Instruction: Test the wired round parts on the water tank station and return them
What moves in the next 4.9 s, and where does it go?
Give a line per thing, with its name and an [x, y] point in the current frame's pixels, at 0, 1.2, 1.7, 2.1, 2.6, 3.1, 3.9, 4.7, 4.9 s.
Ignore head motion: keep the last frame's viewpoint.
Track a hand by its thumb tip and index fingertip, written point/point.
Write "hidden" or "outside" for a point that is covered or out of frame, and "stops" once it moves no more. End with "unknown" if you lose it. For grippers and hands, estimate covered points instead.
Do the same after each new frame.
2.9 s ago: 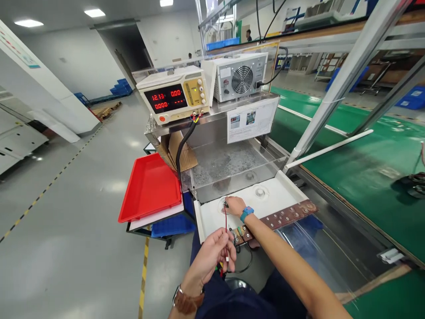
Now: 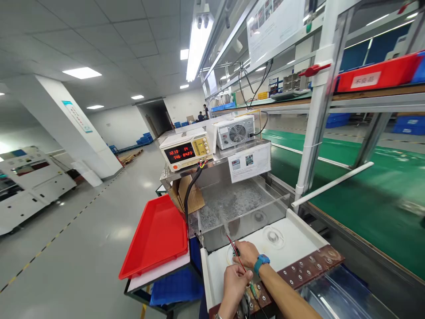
round stator with red-black wire: hidden hidden hidden hidden [255, 246] [236, 251] stops
right hand: [236, 257]/[236, 250] outside unknown

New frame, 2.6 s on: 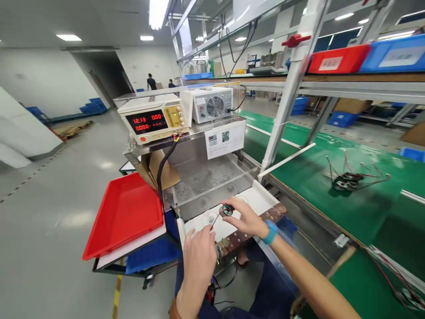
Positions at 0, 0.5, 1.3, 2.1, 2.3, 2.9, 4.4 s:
round stator with red-black wire: [227, 210] [209, 218] stops
left hand: [213, 233]/[213, 227] [201, 277]/[204, 294] [222, 231]/[222, 236] stops
right hand: [224, 218]/[221, 204] [207, 225]/[211, 216] [209, 223]/[211, 215] stops

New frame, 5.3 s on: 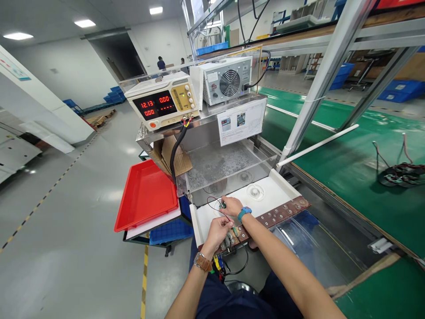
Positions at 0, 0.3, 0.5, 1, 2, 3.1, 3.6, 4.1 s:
right hand: [220, 209]/[222, 202] [221, 209]/[222, 202] [221, 209]/[222, 202] [221, 209]/[222, 202] [221, 209]/[221, 203] outside outside outside

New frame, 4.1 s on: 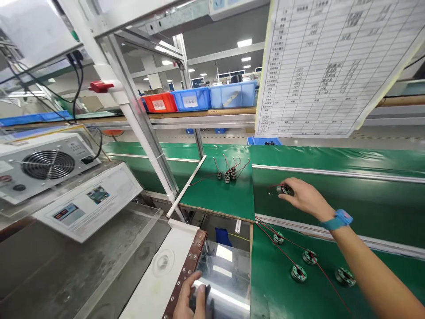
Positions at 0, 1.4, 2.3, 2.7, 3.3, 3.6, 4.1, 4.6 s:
round stator with red-black wire: [286, 189] outside outside outside outside outside outside outside
right hand: [278, 196]/[280, 189] outside outside outside outside outside outside outside

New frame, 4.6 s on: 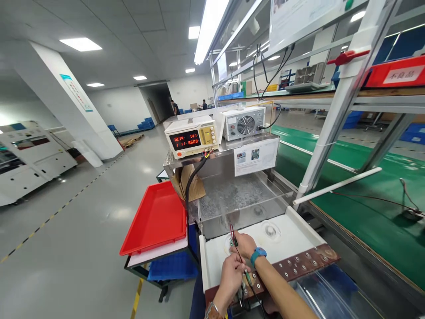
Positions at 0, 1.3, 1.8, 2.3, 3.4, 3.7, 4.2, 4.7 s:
round stator with red-black wire: hidden outside outside outside [235, 240] stops
right hand: [234, 248]/[234, 239] outside outside outside [233, 247]/[236, 241] stops

